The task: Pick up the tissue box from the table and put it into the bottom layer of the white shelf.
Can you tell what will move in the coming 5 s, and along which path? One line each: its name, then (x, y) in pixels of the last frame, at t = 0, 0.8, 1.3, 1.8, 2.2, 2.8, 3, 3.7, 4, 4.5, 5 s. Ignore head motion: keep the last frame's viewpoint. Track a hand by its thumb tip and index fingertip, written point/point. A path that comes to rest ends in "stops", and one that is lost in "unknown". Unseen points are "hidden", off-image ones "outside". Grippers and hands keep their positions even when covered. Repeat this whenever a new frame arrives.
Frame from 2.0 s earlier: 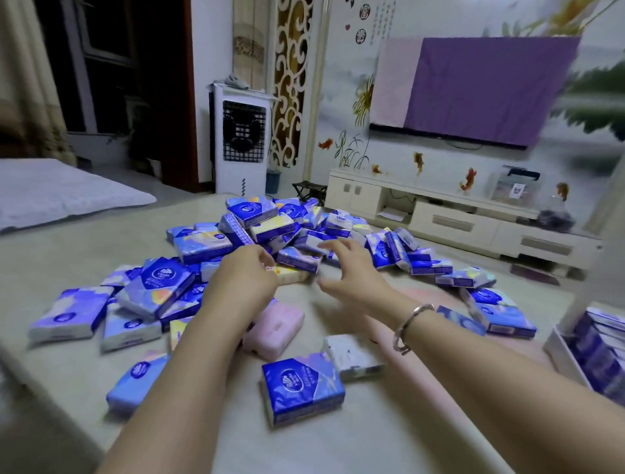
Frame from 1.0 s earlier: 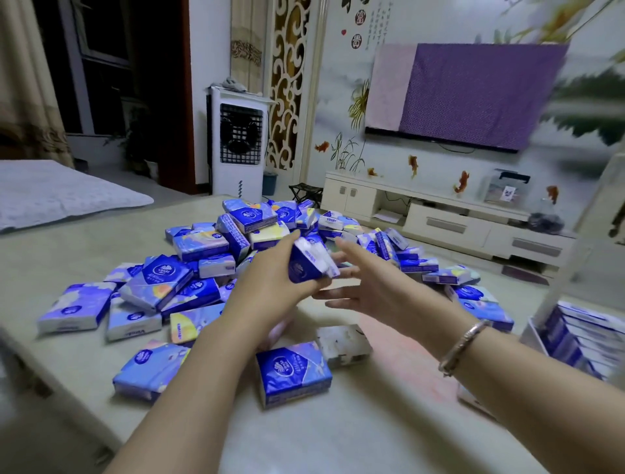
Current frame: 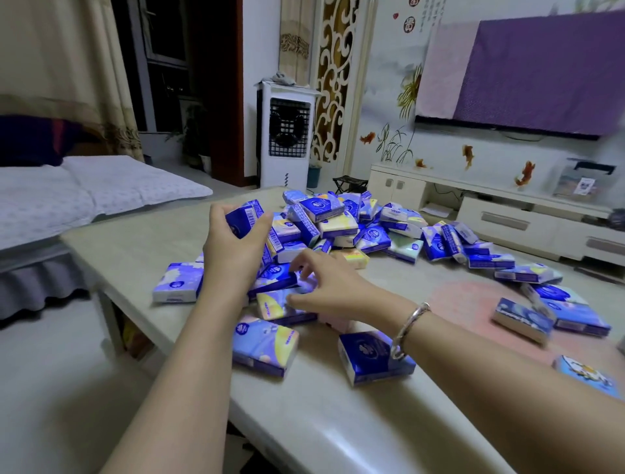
dark blue tissue packs: (247, 220) (418, 246) outside outside outside outside outside stops
blue and yellow tissue pack: (285, 304) (509, 280) hidden hidden outside hidden hidden hidden hidden hidden hidden
green and blue tissue packs: (566, 309) (566, 309) (566, 309) (566, 309) (566, 309) (566, 309) (566, 309) (566, 309) (538, 293) (533, 294) (499, 284)
left hand: (267, 209)/(249, 212) (464, 236)/(424, 197) unknown
right hand: (286, 295)/(290, 270) (469, 288)/(470, 238) outside outside outside outside outside (515, 304)/(511, 281) (538, 305)/(557, 289) (525, 284)/(551, 288) (483, 258)/(481, 276)

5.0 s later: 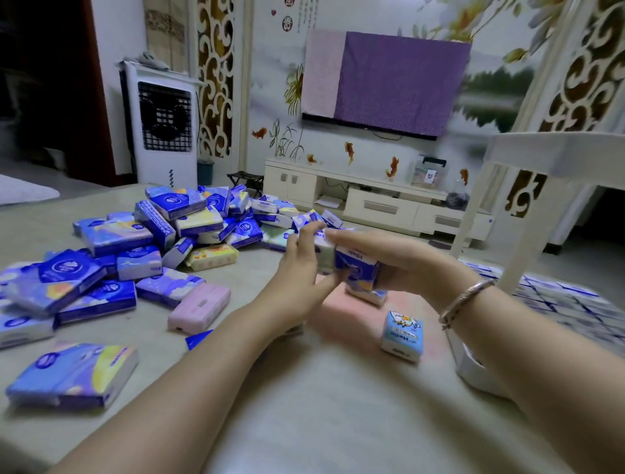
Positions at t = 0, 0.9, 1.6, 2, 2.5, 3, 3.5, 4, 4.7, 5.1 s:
green and blue tissue packs: (344, 260) (284, 242) (389, 265) outside outside (620, 320) (620, 322) hidden hidden hidden
blue and white tissue pack: (366, 251) (362, 253) (411, 257) outside outside (613, 303) (616, 302) hidden hidden hidden
left hand: (346, 271)/(324, 222) (295, 231)/(283, 219) (410, 250)/(382, 225) outside outside/(610, 270) (576, 309)/(556, 287) (577, 309)/(558, 287) (617, 288)/outside (264, 233)/(274, 228) (256, 239)/(263, 233)
right hand: (321, 238)/(325, 255) (352, 266)/(358, 261) (429, 262)/(402, 234) outside/(609, 278) outside (608, 326)/(608, 311) (608, 342)/(616, 328) outside (319, 244)/(322, 229) (304, 242)/(309, 218)

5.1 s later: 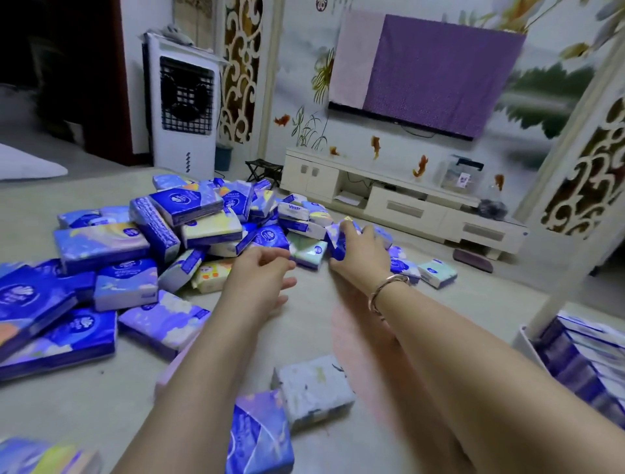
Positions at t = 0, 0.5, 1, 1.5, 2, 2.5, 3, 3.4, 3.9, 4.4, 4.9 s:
purple and blue tissue packs: (344, 240) (301, 253) (283, 262) (316, 251) outside outside outside outside outside hidden hidden
blue tissue pack: (404, 269) (404, 269) (392, 272) (375, 276) outside outside outside outside outside hidden hidden
left hand: (285, 260)/(293, 253) (315, 239)/(251, 216) (285, 244)/(283, 242) (320, 233)/(315, 235) outside outside outside outside outside outside (444, 325)/(467, 324)
right hand: (336, 258)/(345, 228) (306, 270)/(312, 218) (365, 244)/(375, 241) (358, 282)/(372, 258) outside outside outside outside outside outside outside

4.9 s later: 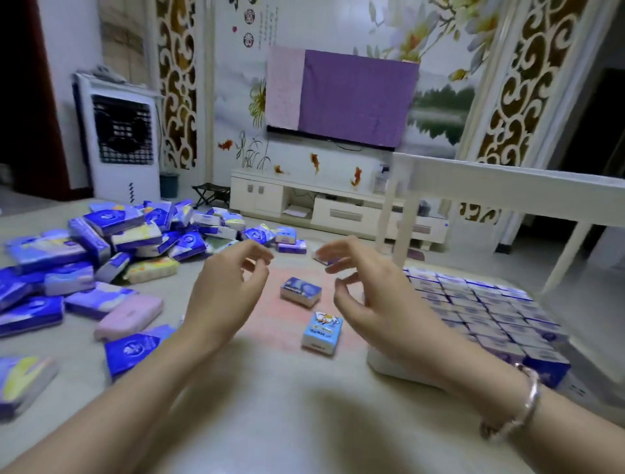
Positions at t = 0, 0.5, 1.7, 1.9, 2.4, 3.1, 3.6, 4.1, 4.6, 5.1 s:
blue and mint tissue pack: (222, 248) (222, 248) (176, 250) (174, 258) (233, 267) (485, 330) (583, 335) (557, 363) (564, 368) (592, 379)
lavender tissue pack: hidden (215, 231) (203, 232) (202, 231) (245, 228) (499, 288) (603, 309) (558, 336) (559, 341) hidden
left hand: (261, 261)/(275, 260) (163, 253)/(177, 243) (167, 241)/(137, 238) (167, 244)/(138, 243) (235, 242)/(225, 240) (539, 334)/(474, 263) (567, 378)/(541, 311) (527, 362)/(528, 318) (528, 364)/(529, 319) (505, 345)/(513, 304)
right hand: (335, 279)/(316, 255) (219, 259)/(223, 225) (214, 241)/(208, 224) (206, 241)/(204, 222) (240, 235)/(244, 229) (527, 361)/(488, 286) (589, 348)/(621, 306) (570, 371)/(575, 323) (566, 376)/(564, 323) (587, 375)/(566, 311)

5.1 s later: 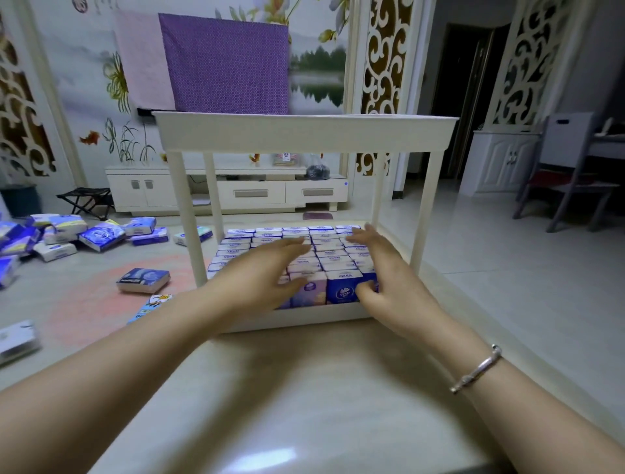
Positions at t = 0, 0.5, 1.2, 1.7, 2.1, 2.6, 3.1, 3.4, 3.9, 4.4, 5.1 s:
pale yellow and blue tissue pack: outside outside outside outside outside outside outside outside (55, 278) (211, 299) (243, 279)
light blue tissue pack: hidden hidden hidden hidden hidden hidden outside (26, 265) (186, 273) (272, 284) (276, 294)
blue and pale green tissue pack: hidden hidden hidden hidden outside outside outside outside (72, 325) (186, 349) (217, 334)
left hand: (305, 276)/(314, 238) (66, 285)/(84, 286) outside outside outside outside outside outside/(7, 262) (60, 289)/(92, 286) (222, 301)/(217, 303) (252, 295)/(245, 287)
right hand: (364, 280)/(345, 233) (143, 322)/(112, 300) (38, 270)/(40, 241) outside outside outside (6, 282)/outside (13, 282)/outside (186, 263)/(190, 259) (274, 267)/(273, 252) (259, 269)/(258, 248)

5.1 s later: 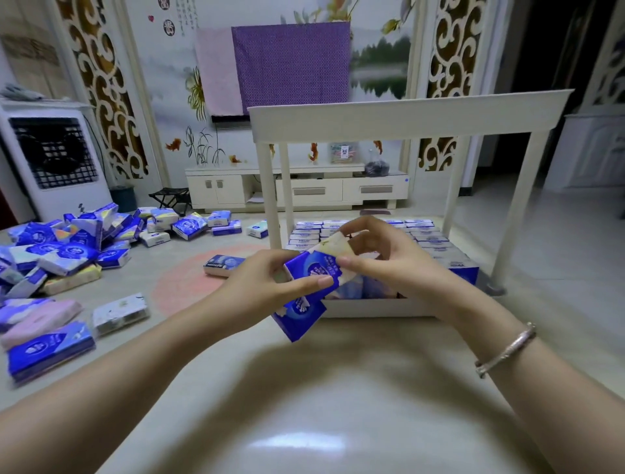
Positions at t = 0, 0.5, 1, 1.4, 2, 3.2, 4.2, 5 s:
pale yellow and blue tissue pack: (322, 264) (388, 272) (386, 282) (385, 283) (372, 281) hidden hidden hidden
blue and pale green tissue pack: (298, 315) (310, 280) (302, 288) (302, 289) (310, 282) stops
sky blue and orange tissue pack: hidden hidden hidden hidden hidden outside (323, 265) (437, 273)
white and blue tissue pack: (66, 259) (66, 259) (66, 259) (66, 259) (66, 259) (69, 262) (387, 238) (463, 267)
left hand: (333, 279)/(323, 272) (315, 283)/(327, 252) (316, 284)/(337, 226) (326, 284)/(319, 235) (296, 268)/(325, 221) (17, 256)/(10, 251) (317, 274)/(316, 226) (428, 271)/(440, 247)
right hand: (336, 255)/(336, 235) (388, 255)/(372, 245) (386, 284)/(374, 265) (392, 279)/(374, 258) (378, 275)/(342, 243) (51, 281)/(56, 256) (390, 261)/(374, 237) (472, 274)/(473, 250)

